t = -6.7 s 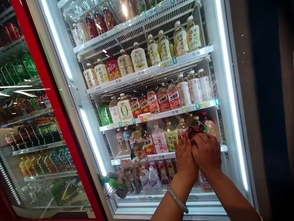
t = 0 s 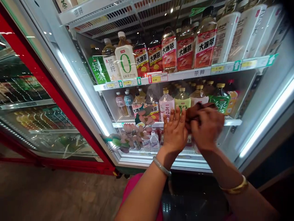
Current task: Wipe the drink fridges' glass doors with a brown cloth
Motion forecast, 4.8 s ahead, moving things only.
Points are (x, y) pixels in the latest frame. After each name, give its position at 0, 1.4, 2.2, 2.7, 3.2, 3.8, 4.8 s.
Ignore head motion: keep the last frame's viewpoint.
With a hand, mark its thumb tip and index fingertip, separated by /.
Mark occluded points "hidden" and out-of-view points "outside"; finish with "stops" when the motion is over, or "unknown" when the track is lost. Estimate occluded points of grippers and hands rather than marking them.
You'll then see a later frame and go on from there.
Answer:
brown cloth: (197, 113) (191, 111) (210, 110) (218, 109) (225, 113) (215, 119) (206, 122)
left hand: (181, 126)/(182, 109) (163, 126)/(163, 112) (172, 131)/(172, 115) (184, 136)/(184, 119) (197, 137)/(198, 120) (197, 137)/(197, 119) (192, 136)/(193, 117)
right hand: (198, 118)/(197, 114) (187, 118)/(187, 109) (205, 117)/(207, 110) (213, 116)/(215, 108) (217, 119)/(220, 110) (215, 124)/(216, 118) (208, 126)/(207, 122)

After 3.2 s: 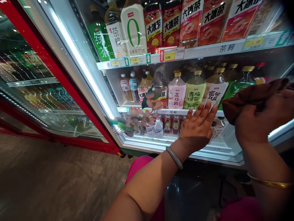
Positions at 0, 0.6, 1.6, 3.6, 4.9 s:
brown cloth: (248, 100) (233, 107) (221, 110) (245, 110) (277, 114)
left hand: (208, 125)/(214, 107) (207, 125)/(212, 106) (202, 124)/(207, 103) (219, 131)/(230, 112) (221, 131)/(235, 110)
right hand: (236, 107)/(242, 96) (231, 113)/(234, 106) (223, 114)/(222, 110) (245, 113)/(250, 110) (276, 113)/(280, 110)

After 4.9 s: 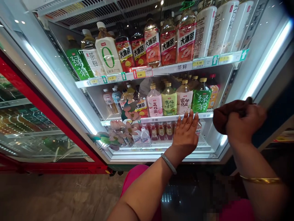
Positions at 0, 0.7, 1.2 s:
brown cloth: (227, 114) (193, 111) (181, 112)
left hand: (193, 133)/(197, 114) (186, 129)/(186, 111) (172, 128)/(172, 110)
right hand: (226, 114)/(228, 111) (193, 117)/(192, 114) (178, 119)/(178, 116)

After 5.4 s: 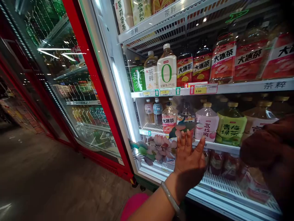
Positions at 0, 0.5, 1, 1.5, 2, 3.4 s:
brown cloth: hidden (235, 139) (249, 143) (272, 138) (247, 136) (210, 143)
left hand: (199, 155)/(203, 138) (204, 155)/(203, 136) (197, 151)/(197, 131) (187, 150)/(190, 131) (194, 153)/(201, 134) (193, 151)/(195, 132)

